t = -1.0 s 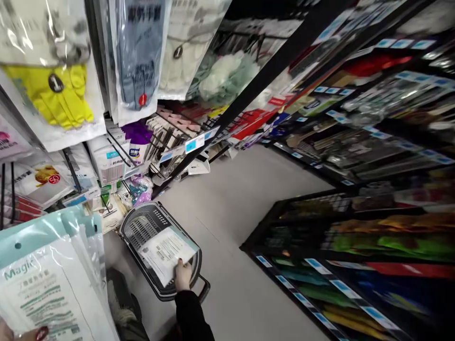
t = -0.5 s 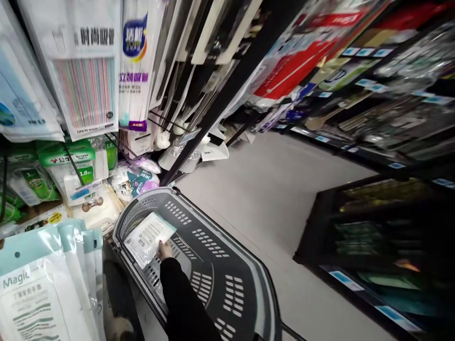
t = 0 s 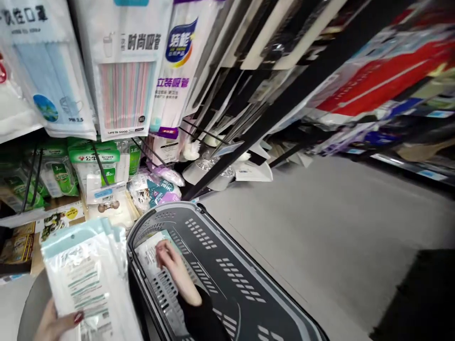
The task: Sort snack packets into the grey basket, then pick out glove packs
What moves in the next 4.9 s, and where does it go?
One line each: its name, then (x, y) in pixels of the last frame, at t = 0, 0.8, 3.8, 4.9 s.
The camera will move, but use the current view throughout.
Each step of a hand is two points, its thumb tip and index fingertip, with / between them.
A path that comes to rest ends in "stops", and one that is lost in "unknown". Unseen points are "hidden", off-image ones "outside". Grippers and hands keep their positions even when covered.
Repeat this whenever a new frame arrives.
stack of white and teal glove packs: hidden (73, 317) (63, 315) (38, 323)
white and teal glove pack: (155, 254) (133, 279) hidden hidden
white and teal glove pack: hidden (88, 292) (148, 256) hidden
right hand: (153, 250)/(154, 249) (100, 272)/(102, 264) (151, 246)/(152, 249) (104, 257)/(110, 247)

